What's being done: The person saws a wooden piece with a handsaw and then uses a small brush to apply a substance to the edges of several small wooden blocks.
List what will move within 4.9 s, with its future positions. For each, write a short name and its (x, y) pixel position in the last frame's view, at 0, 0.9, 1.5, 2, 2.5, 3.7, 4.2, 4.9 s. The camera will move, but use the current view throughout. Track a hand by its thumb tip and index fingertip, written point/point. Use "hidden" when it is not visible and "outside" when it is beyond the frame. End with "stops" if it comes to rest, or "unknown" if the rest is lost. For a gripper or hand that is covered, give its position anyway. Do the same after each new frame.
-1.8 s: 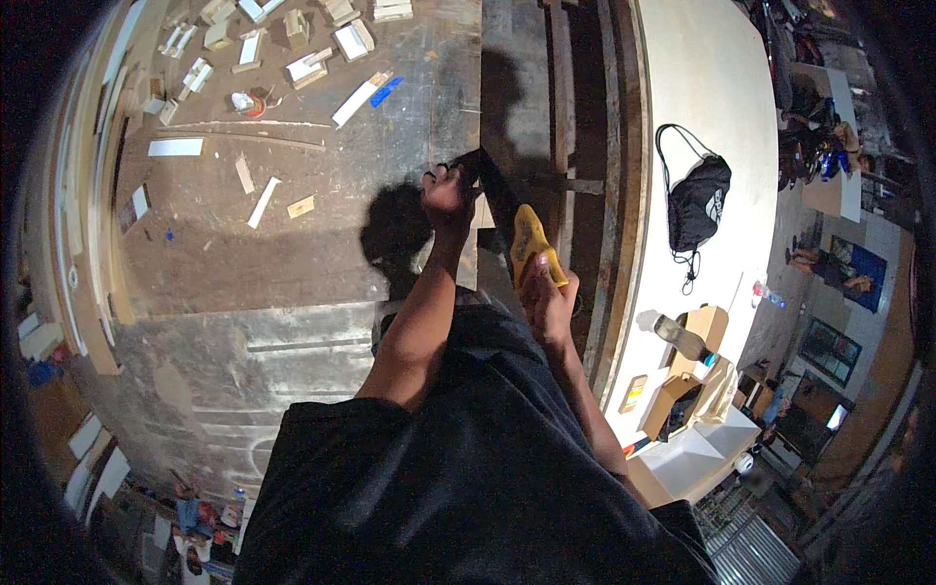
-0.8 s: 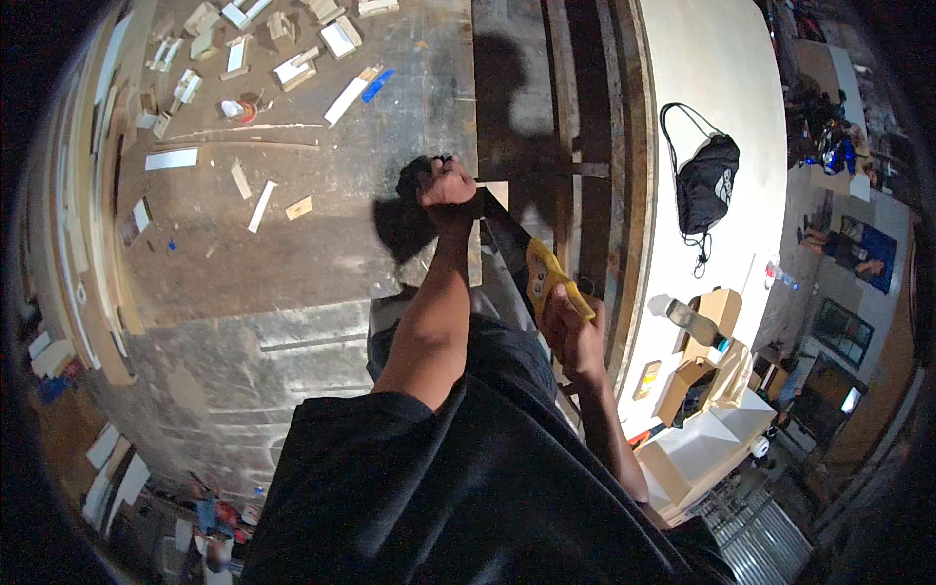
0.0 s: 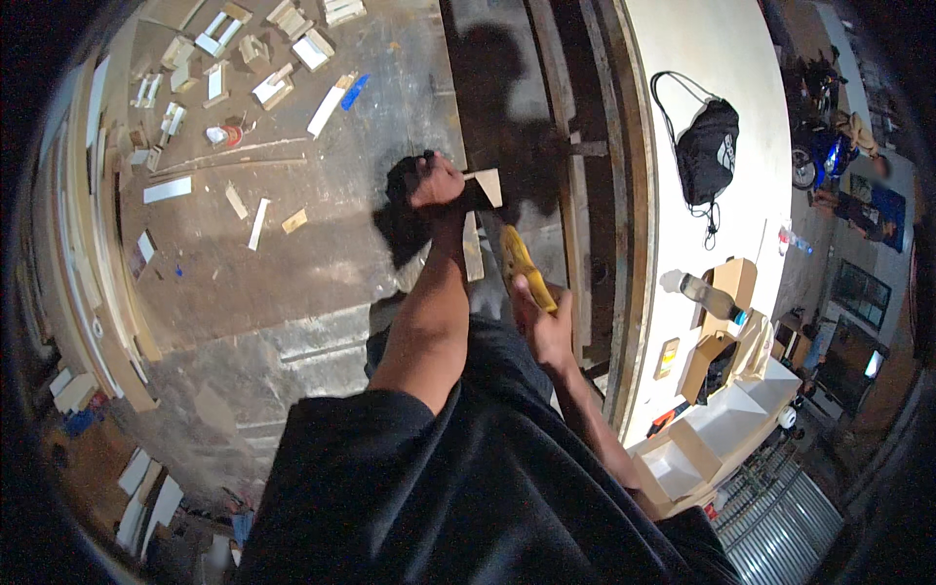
handsaw with yellow handle: (509, 247) (507, 261) (525, 278) (523, 279) (527, 276) (530, 276) (516, 271) (521, 171)
right hand: (522, 288)/(533, 296) (516, 299)/(522, 312) (536, 328)/(538, 339) (531, 324)/(536, 328) (543, 329)/(537, 336) (537, 327)/(539, 335) (528, 318)/(525, 327) (500, 185)/(512, 202)

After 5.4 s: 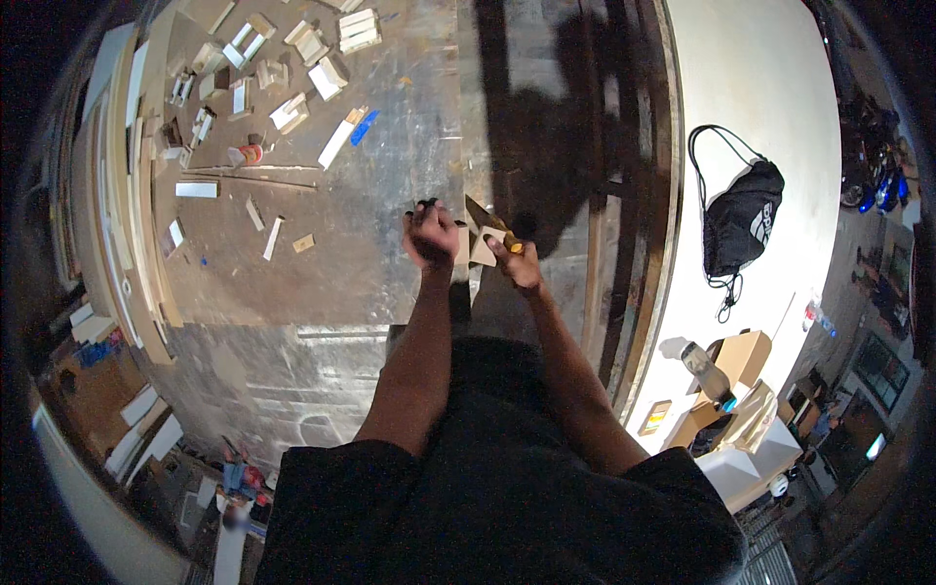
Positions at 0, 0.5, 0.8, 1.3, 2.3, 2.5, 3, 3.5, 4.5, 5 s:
handsaw with yellow handle: (496, 225) (517, 247) (529, 251) (499, 260) (528, 249) (533, 261) (542, 266) (519, 229) (536, 231) (557, 234)
angled wooden block: (461, 244) (458, 245) (466, 242) (436, 249) (353, 266) (348, 275) stops
square wooden block: (487, 246) (536, 240) (549, 260) (525, 271) (429, 252) (429, 252) (451, 236) (489, 268) (477, 289) (453, 255)
left hand: (441, 206)/(440, 209) (449, 202)/(447, 206) (446, 202)/(443, 206) (409, 217)/(403, 227) (363, 266)/(360, 268) (367, 270)/(341, 265) (470, 249)/(446, 226) (507, 286)/(480, 261) (482, 272)/(481, 278) (463, 271)/(442, 237)
right hand: (493, 237)/(493, 249) (560, 245)/(553, 248) (556, 256)/(554, 269) (533, 275)/(535, 278) (514, 255)/(514, 254) (530, 262)/(524, 260) (542, 282)/(542, 290) (514, 263)/(515, 260) (522, 260)/(522, 255) (541, 251)/(545, 254)

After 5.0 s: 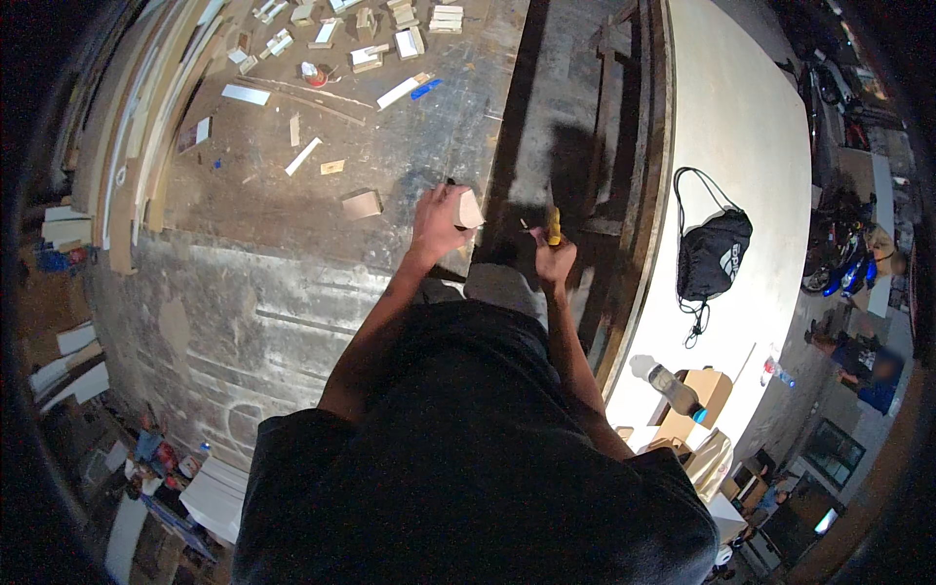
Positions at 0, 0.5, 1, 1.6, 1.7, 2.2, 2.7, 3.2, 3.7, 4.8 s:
handsaw with yellow handle: (554, 219) (556, 228) (522, 223) (467, 212) (462, 210) (487, 229) (464, 224) (445, 198) (438, 180) (397, 170)
angled wooden block: (361, 205) (361, 205) (365, 205) (333, 207) (333, 208) (377, 243) (400, 242) (348, 254) (321, 224) (289, 200)
square wooden block: (467, 209) (452, 213) (429, 210) (429, 210) (429, 210) (429, 210) (416, 201) (353, 183) stops
left hand: (471, 227)/(463, 189) (444, 231)/(447, 191) (377, 226)/(363, 188) (341, 220)/(333, 204) (341, 221)/(333, 203) (383, 255)/(385, 229) (401, 250)/(410, 226) (356, 273)/(344, 249) (331, 229)/(326, 213) (271, 194)/(277, 193)
right hand: (538, 231)/(541, 238) (540, 234)/(542, 238) (500, 248)/(508, 242) (449, 286)/(453, 275) (446, 285)/(449, 273) (469, 306)/(473, 291) (450, 301)/(453, 284) (424, 284)/(430, 261) (412, 253)/(425, 244) (301, 195)/(312, 192)

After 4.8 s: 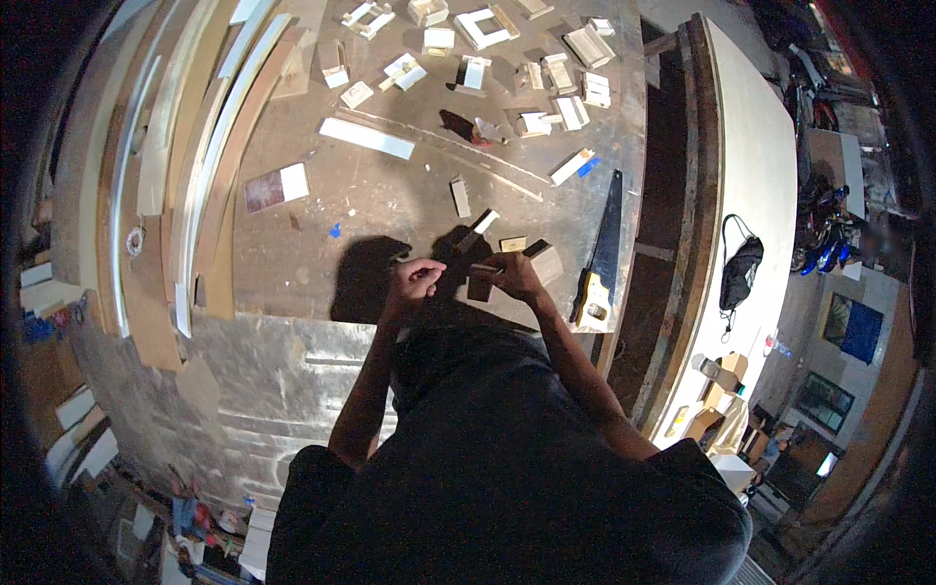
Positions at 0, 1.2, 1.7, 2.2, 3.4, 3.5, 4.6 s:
angled wooden block: (480, 282) (452, 271) hidden hidden hidden hidden (452, 262)
thin white-faced wood strip: (477, 231) (474, 225) (481, 267) (491, 277) (476, 247) stops
left hand: (437, 272)/(441, 269) (431, 271)/(419, 252) (456, 262)/(454, 253) (461, 267)/(458, 257) (423, 240)/(423, 240) (424, 242)/(425, 240) (455, 270)/(446, 245)
right hand: (478, 272)/(482, 266) (487, 234)/(482, 231) (487, 270)/(483, 274) (499, 275)/(494, 277) (492, 254)/(492, 250) (491, 254)/(490, 250) (482, 258)/(473, 249)

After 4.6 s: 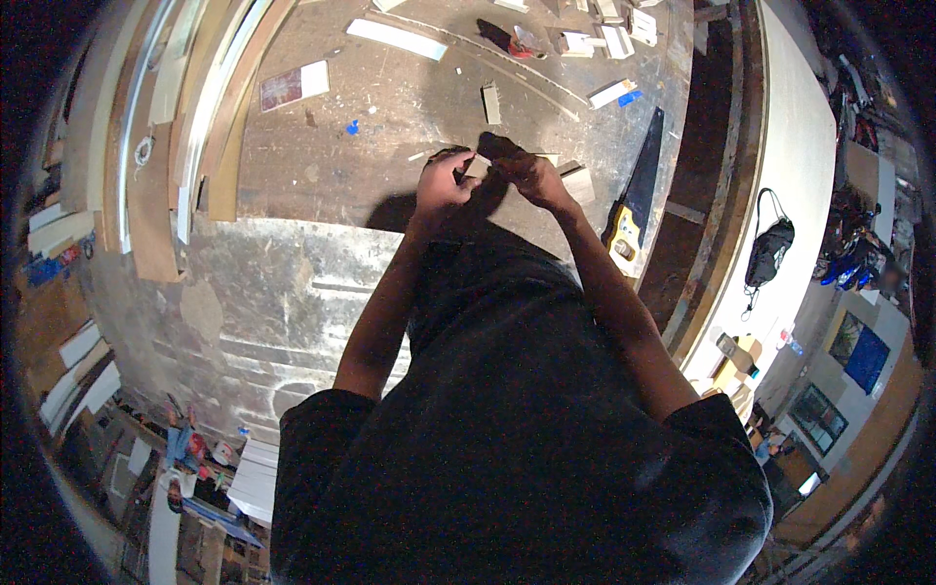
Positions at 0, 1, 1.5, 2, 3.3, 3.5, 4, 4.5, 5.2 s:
angled wooden block: (477, 168) (496, 172) (516, 163) (525, 170) (529, 161) (534, 162) (535, 158) stops
thin white-faced wood strip: (502, 167) (514, 173) (535, 165) (546, 174) (580, 180) (582, 181) (586, 174) stops
left hand: (478, 181)/(472, 153) (498, 192)/(495, 146) (524, 190)/(512, 118) (531, 200)/(517, 125) (503, 163)/(507, 139) (542, 186)/(532, 146) (544, 183)/(531, 146) (542, 175)/(529, 143) (533, 178)/(522, 142)
right hand: (509, 174)/(500, 164) (516, 182)/(514, 160) (546, 224)/(534, 156) (547, 224)/(546, 161) (617, 219)/(579, 155) (611, 217)/(579, 157) (622, 219)/(587, 156) (612, 210)/(589, 151) (604, 224)/(582, 152)

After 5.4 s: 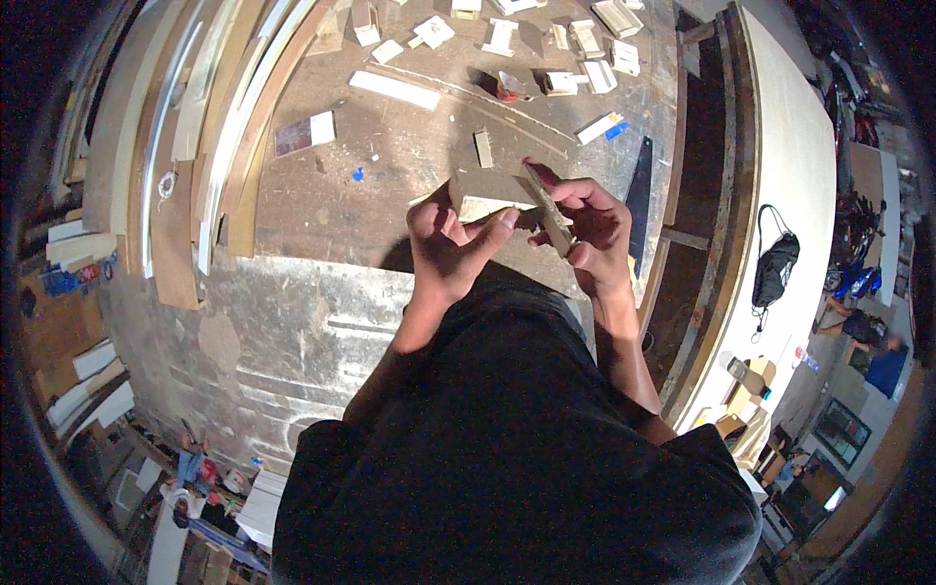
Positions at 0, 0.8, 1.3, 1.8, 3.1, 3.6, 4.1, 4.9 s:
angled wooden block: (491, 193) (493, 196) (498, 198) (500, 197) (504, 209) (504, 207) (506, 209) (546, 251)
thin white-faced wood strip: (548, 209) (557, 216) (566, 221) (569, 218) (572, 230) (572, 228) (577, 232) (611, 239)
left hand: (508, 218)/(494, 184) (510, 219)/(497, 187) (517, 222)/(507, 184) (525, 226)/(511, 183) (528, 233)/(520, 193) (531, 233)/(520, 192) (532, 237)/(521, 193) (581, 268)/(545, 200)
right hand: (576, 258)/(551, 190) (588, 266)/(553, 194) (601, 271)/(560, 192) (614, 272)/(565, 194) (619, 281)/(570, 208) (621, 282)/(573, 205) (628, 288)/(571, 207) (673, 305)/(594, 208)

